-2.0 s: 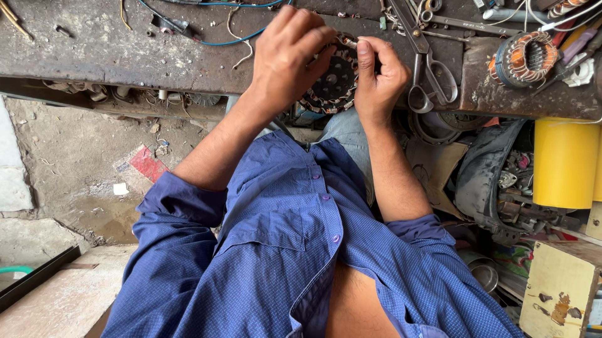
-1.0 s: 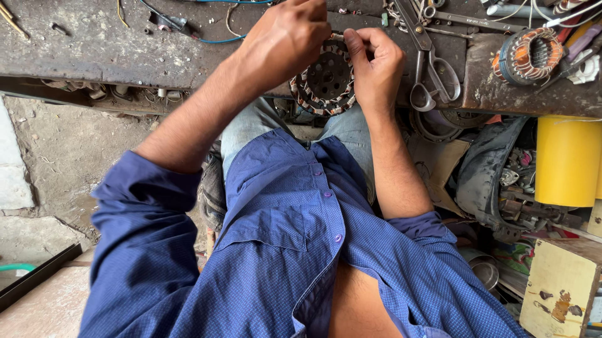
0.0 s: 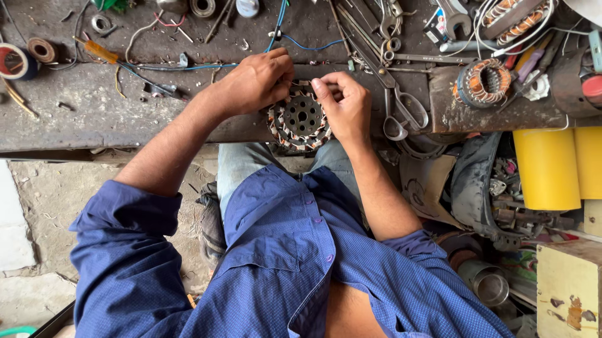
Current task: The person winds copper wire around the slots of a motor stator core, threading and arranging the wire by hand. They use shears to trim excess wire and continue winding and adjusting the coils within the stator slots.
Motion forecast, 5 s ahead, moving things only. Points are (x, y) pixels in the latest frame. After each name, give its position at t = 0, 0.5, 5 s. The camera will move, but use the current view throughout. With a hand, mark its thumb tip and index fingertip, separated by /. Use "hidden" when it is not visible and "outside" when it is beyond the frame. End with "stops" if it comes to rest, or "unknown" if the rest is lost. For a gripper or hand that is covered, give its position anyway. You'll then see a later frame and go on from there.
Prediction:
right hand: (315, 82)/(320, 84) (318, 83)/(320, 83) (280, 73)/(279, 67)

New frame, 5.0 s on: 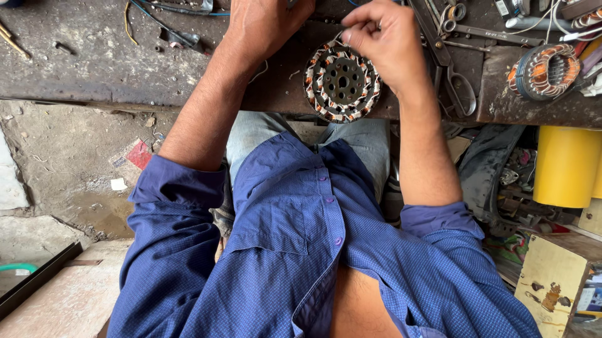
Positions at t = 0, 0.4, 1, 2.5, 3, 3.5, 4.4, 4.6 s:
flat round stator with copper coils and perforated hub: (342, 83) (342, 83) (342, 83) (342, 83) (342, 83) (342, 83) (331, 94) (328, 92)
right hand: (343, 31)/(343, 24) (363, 10)/(365, 6) (391, 5)/(389, 14) (252, 206)/(264, 181) (243, 165)/(245, 158) (280, 167)/(279, 146) (326, 134)/(376, 67) (339, 121)/(375, 70)

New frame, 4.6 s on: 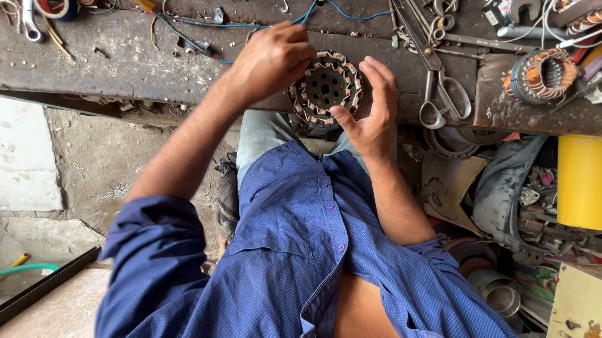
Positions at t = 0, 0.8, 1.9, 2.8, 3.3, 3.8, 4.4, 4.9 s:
left hand: (309, 64)/(308, 58) (309, 61)/(313, 48) (308, 49)/(309, 48) (306, 57)/(301, 52) (309, 71)/(307, 49) (304, 62)/(296, 51) (309, 54)/(298, 56) (301, 28)/(300, 26)
right hand: (331, 111)/(366, 64) (338, 99)/(358, 75) (343, 95)/(356, 80) (343, 95)/(355, 82) (344, 95)/(355, 84) stops

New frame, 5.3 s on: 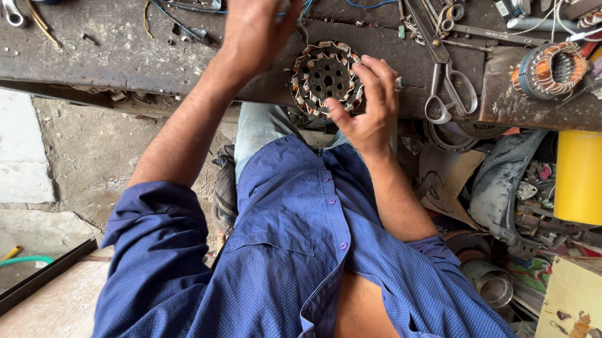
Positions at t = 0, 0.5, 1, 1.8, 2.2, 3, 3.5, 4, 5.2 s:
right hand: (328, 99)/(355, 65) (334, 88)/(356, 64) (367, 68)/(364, 61) (357, 83)/(356, 78) (355, 86)/(353, 82) (352, 86)/(352, 84) stops

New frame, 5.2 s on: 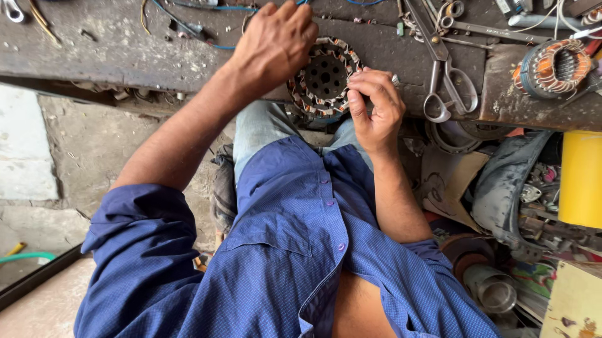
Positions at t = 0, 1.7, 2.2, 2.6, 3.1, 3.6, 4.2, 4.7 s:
flat round stator with copper coils and perforated hub: (325, 77) (327, 79) (327, 76) (329, 77) (329, 77) (329, 78) (338, 81) (332, 83)
right hand: (351, 87)/(353, 84) (353, 87)/(354, 86) (354, 87)/(354, 85) (355, 87)/(356, 85) (343, 93)/(355, 79) (306, 118)/(343, 59) (321, 115)/(354, 52) (355, 91)/(363, 64)

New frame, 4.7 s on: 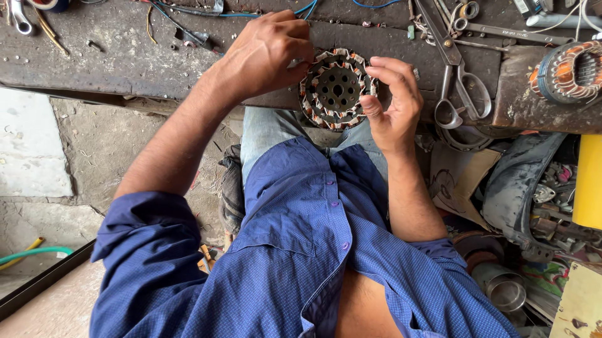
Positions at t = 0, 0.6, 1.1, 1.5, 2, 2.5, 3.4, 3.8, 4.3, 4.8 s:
left hand: (305, 68)/(303, 61) (305, 59)/(302, 64) (302, 72)/(298, 61) (299, 62)/(295, 55) (304, 67)/(296, 67) (298, 61)/(300, 53) (306, 51)/(298, 48) (301, 59)/(301, 50) (302, 61)/(289, 41) (303, 58)/(300, 41)
right hand: (361, 99)/(369, 70) (364, 94)/(371, 72) (362, 88)/(370, 72) stops

